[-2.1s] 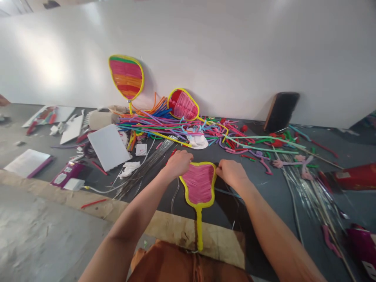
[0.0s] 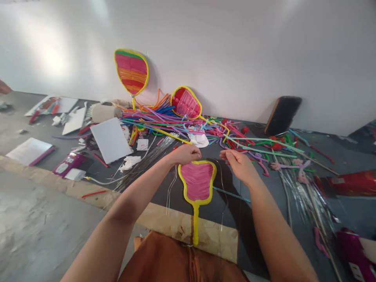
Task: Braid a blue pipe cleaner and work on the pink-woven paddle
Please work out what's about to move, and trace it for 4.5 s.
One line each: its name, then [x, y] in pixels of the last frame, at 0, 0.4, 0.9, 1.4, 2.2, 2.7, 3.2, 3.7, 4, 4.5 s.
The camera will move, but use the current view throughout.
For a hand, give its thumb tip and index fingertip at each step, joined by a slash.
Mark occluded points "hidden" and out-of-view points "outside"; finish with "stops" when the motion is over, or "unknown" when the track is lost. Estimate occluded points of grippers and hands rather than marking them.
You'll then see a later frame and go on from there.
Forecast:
left hand: [199, 157]/[200, 161] [203, 156]/[203, 160] [202, 159]/[204, 161] [203, 160]/[204, 161] [202, 159]/[203, 162] [204, 164]/[207, 166] [203, 163]/[206, 163] [201, 159]/[203, 163] [200, 159]/[201, 161] [207, 159]/[207, 161]
right hand: [224, 153]/[218, 153] [210, 158]/[206, 158] [211, 160]/[207, 161] [211, 161]/[208, 161] [206, 159]/[205, 160] [210, 163]/[208, 164] [211, 163]/[207, 164] [214, 159]/[208, 158] [226, 152]/[219, 153] [212, 159]/[208, 159]

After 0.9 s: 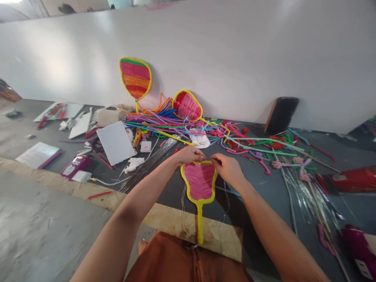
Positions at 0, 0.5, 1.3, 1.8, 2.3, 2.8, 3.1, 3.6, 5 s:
left hand: [204, 159]/[206, 160] [204, 160]/[206, 161] [204, 159]/[205, 162] [206, 163]/[209, 165] [205, 162]/[207, 163] [203, 159]/[205, 163] [202, 159]/[203, 161] [209, 159]/[209, 161] [215, 162]/[212, 164]
right hand: [212, 160]/[209, 160] [213, 160]/[209, 161] [208, 159]/[207, 160] [212, 163]/[209, 163] [212, 162]/[209, 163] [215, 158]/[210, 158] [227, 151]/[220, 153] [213, 159]/[210, 158] [219, 160]/[216, 161]

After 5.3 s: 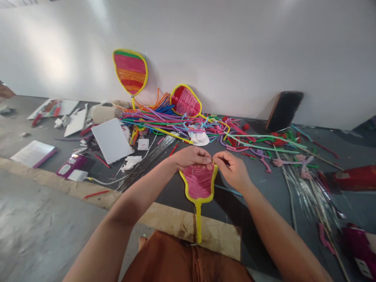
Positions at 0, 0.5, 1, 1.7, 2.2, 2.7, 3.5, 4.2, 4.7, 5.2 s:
thin bent silver wire: [212, 159] [213, 160] [213, 161] [212, 162] [213, 160] [211, 156] [205, 156] stops
left hand: [215, 162]/[212, 164] [215, 162]/[212, 165] [215, 164]/[211, 167] [215, 166]/[212, 167] [210, 162]/[207, 163] [204, 156]/[203, 156] [197, 155]/[198, 156] stops
right hand: [215, 159]/[213, 161] [218, 161]/[214, 164] [218, 163]/[214, 164] [217, 164]/[212, 164] [231, 155]/[224, 154] [222, 164]/[217, 159] [215, 157]/[210, 155] [210, 157]/[206, 157] [212, 156]/[210, 157] [212, 157]/[209, 158]

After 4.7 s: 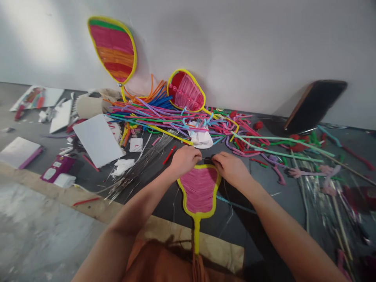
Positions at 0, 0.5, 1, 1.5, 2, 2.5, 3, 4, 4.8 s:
right hand: [215, 161]/[212, 162] [215, 163]/[212, 163] [214, 163]/[210, 165] [213, 163]/[208, 164] [220, 162]/[214, 162] [219, 174]/[216, 169] [209, 161]/[204, 161] [211, 162]/[206, 160] [211, 160]/[211, 161]

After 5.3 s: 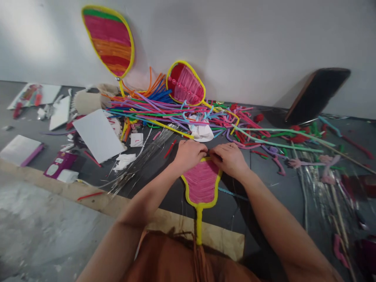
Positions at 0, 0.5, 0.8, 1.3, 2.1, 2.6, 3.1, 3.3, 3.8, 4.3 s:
thin bent silver wire: [209, 152] [207, 152] [206, 152] [206, 150] [205, 152] [199, 153] [198, 154] [196, 153] [190, 154] [186, 155]
left hand: [205, 153]/[206, 153] [202, 153]/[203, 153] [199, 152]/[199, 155] [197, 152]/[197, 153] [198, 152]/[203, 154] [186, 153]/[193, 155] [187, 155]/[189, 159] [186, 155]/[188, 158] [184, 158]/[180, 160] [175, 166]/[177, 160]
right hand: [212, 153]/[212, 156] [212, 153]/[211, 155] [212, 154]/[211, 154] [213, 151]/[210, 152] [209, 153]/[207, 154] [208, 151]/[207, 154] [207, 154]/[206, 156] [207, 154]/[206, 156] [199, 153]/[199, 154] [199, 153]/[198, 153]

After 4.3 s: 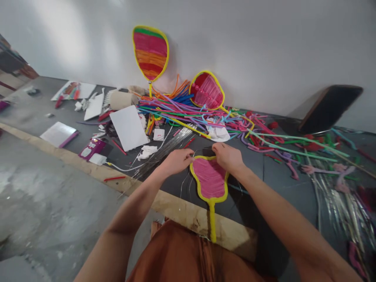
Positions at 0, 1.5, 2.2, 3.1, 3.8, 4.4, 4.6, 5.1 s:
thin bent silver wire: [203, 150] [189, 161] [193, 181] [209, 153] [213, 152] [223, 146] stops
left hand: [193, 158]/[194, 154] [180, 203]/[182, 204] [195, 226]/[199, 215] [201, 166]/[206, 158] [210, 153]/[210, 155] [219, 145]/[219, 150] stops
right hand: [215, 150]/[213, 150] [212, 150]/[210, 151] [213, 153]/[210, 153] [216, 156]/[214, 157] [218, 154]/[215, 156] [227, 147]/[222, 148] [228, 146]/[223, 148] [230, 148]/[224, 149]

